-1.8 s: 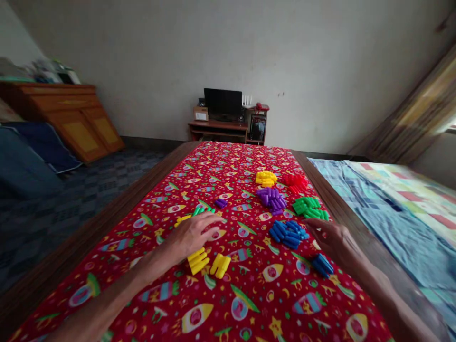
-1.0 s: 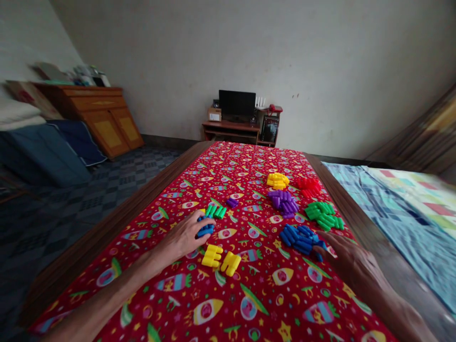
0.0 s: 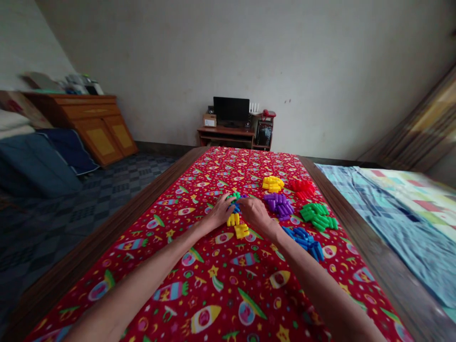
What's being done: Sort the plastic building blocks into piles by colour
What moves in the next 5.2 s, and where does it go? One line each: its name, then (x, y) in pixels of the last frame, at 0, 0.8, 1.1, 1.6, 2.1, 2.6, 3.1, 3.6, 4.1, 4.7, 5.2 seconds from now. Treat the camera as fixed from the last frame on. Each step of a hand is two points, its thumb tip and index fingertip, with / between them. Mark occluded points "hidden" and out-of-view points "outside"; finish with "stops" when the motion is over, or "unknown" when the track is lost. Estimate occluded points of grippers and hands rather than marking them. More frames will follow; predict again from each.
blue building block: (236, 210) (260, 217) (286, 229) (296, 230) hidden hidden hidden hidden hidden hidden hidden
blue building block: (237, 203) (284, 212) (299, 225) (299, 222) (289, 219) (289, 219) (297, 210) (309, 231) (304, 231) hidden hidden
purple building block: (228, 207) (228, 207) (228, 207) (228, 207) (228, 207) (246, 199) (258, 202) (282, 218) (286, 226) (276, 197) (272, 196)
left hand: (232, 205)/(235, 198) (260, 215)/(263, 211) (290, 227)/(291, 221) (302, 224)/(302, 221) (247, 195)/(252, 196) (248, 204)/(249, 197) (261, 207)/(263, 201) (285, 228)/(289, 216) (290, 234)/(297, 223) (278, 203)/(284, 193) (260, 192)/(263, 188)
right hand: (243, 206)/(238, 206) (284, 215)/(288, 219) (300, 224)/(300, 230) (305, 223)/(302, 220) (305, 209)/(299, 212) (299, 202)/(302, 213) (294, 214)/(294, 207) (313, 236)/(302, 222) (323, 264)/(312, 234) (322, 238)/(311, 223) (315, 229)/(305, 221)

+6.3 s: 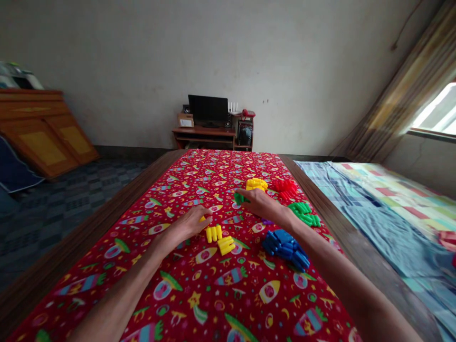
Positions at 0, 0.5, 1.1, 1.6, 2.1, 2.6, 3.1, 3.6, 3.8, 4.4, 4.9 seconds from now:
green building block: (241, 198) (313, 211) (304, 209) hidden hidden hidden hidden hidden hidden hidden hidden
yellow building block: (202, 219) (202, 218) (202, 219) (211, 217) (214, 221) (266, 172) (265, 179) (264, 180) (266, 180) (266, 180) hidden
yellow building block: (214, 234) (214, 234) (214, 234) (214, 234) (214, 234) (218, 231) (239, 181) (250, 181) (249, 182) (250, 184) hidden
yellow building block: (227, 245) (227, 245) (227, 245) (227, 245) (227, 245) (227, 245) (227, 245) (227, 245) (227, 245) (226, 246) (252, 177)
left hand: (209, 219)/(210, 215) (209, 218)/(210, 214) (209, 219)/(211, 215) (210, 216)/(214, 209) (216, 216)/(217, 209) (214, 238)/(217, 233) (238, 184)/(237, 182) (249, 182)/(249, 180) (247, 184)/(247, 181) (218, 192)/(222, 191) (208, 198)/(214, 199)
right hand: (245, 203)/(239, 199) (313, 215)/(313, 216) (305, 201)/(299, 199) unknown

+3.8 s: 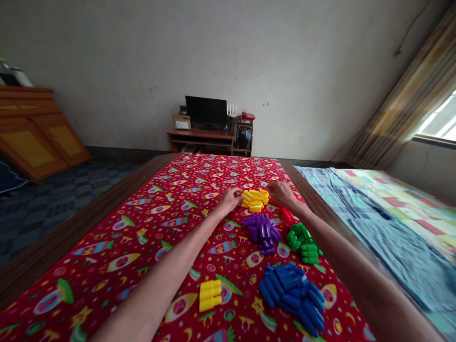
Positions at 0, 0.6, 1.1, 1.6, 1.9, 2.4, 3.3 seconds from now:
yellow building block: (210, 294) (211, 296) (250, 191) (268, 193) (265, 191) (262, 193) (262, 195)
left hand: (244, 198)/(244, 193) (209, 209)/(214, 206) (196, 216)/(204, 216) stops
right hand: (271, 191)/(269, 196) (211, 296)/(212, 288) (246, 198)/(242, 181) (265, 184)/(264, 186) (264, 191)/(263, 191) (262, 188)/(261, 192) (333, 184)/(327, 187)

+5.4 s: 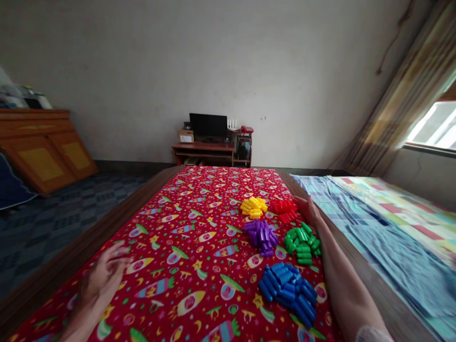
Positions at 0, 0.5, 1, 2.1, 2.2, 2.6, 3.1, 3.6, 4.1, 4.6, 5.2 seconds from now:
pile of yellow blocks: (254, 207) (252, 207) (220, 217) (188, 221) hidden hidden hidden hidden hidden hidden hidden
pile of red blocks: (284, 209) (273, 207) (234, 210) (192, 221) hidden hidden hidden hidden hidden hidden hidden
pile of purple blocks: (261, 237) (261, 237) (232, 240) (202, 235) hidden hidden hidden hidden hidden hidden hidden
pile of green blocks: (303, 243) (287, 240) (254, 230) (219, 237) hidden hidden hidden hidden hidden hidden hidden
pile of blue blocks: (288, 290) (287, 282) (240, 255) (172, 264) hidden hidden hidden hidden hidden hidden hidden
heap of mixed-colour blocks: hidden hidden hidden hidden (178, 245) (156, 262) (153, 249) (148, 261) (147, 257) (161, 257) (153, 276)
left hand: (121, 252)/(130, 237) (298, 325)/(310, 311) (267, 274)/(270, 267) (233, 274)/(230, 259) (213, 277)/(210, 261) (210, 315)/(219, 287) (185, 266)/(194, 254) (135, 298)/(133, 253) (139, 265)/(147, 241) (148, 224)/(147, 214) (142, 319)/(146, 257)
right hand: (308, 193)/(293, 198) (280, 185)/(266, 192) (229, 190)/(219, 201) (222, 221)/(217, 223) (202, 219)/(197, 223) (217, 204)/(215, 206) unknown

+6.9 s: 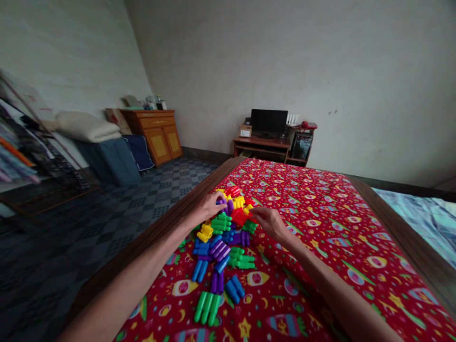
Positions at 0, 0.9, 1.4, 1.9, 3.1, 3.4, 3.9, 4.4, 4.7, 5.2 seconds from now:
heap of mixed-colour blocks: (224, 239) (221, 238) (224, 243) (219, 244) (222, 242) (226, 238) (229, 241) (225, 238) (227, 240) (249, 259)
left hand: (226, 205)/(223, 202) (215, 191)/(218, 190) (237, 194)/(239, 188) (231, 191)/(235, 188) (236, 228)/(242, 218) (208, 215)/(213, 205) (210, 225)/(211, 208) (211, 190)/(214, 186) (233, 192)/(238, 193) (292, 214)/(300, 217)
right hand: (253, 215)/(247, 212) (245, 205)/(243, 206) (256, 201)/(252, 210) (247, 204)/(241, 203) (266, 215)/(260, 225) (284, 207)/(275, 215) (325, 222)/(324, 230) (353, 231)/(347, 227) (358, 238)/(353, 233) (360, 237)/(353, 232)

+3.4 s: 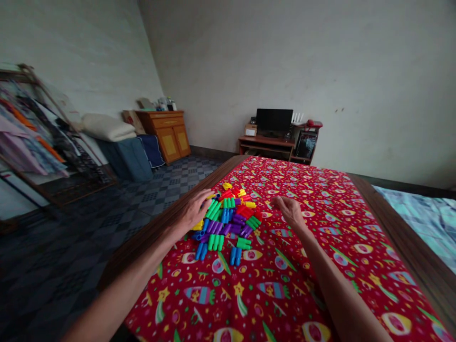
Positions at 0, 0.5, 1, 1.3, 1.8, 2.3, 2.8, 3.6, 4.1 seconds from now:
heap of mixed-colour blocks: (227, 222) (229, 226) (227, 225) (228, 227) (246, 241) (248, 240) (259, 239) stops
left hand: (211, 202)/(216, 195) (213, 211)/(215, 198) (215, 183)/(218, 180) (235, 185)/(240, 187) (284, 203)/(293, 207) (215, 219)/(217, 210) (231, 199)/(229, 192) (206, 195)/(203, 200) (207, 195)/(204, 199)
right hand: (277, 196)/(271, 205) (316, 212)/(316, 220) (343, 222)/(339, 219) (348, 228)/(345, 225) (350, 227)/(345, 223) (350, 227)/(344, 223) (350, 227)/(344, 223) (349, 226)/(343, 221) (188, 273)/(187, 259)

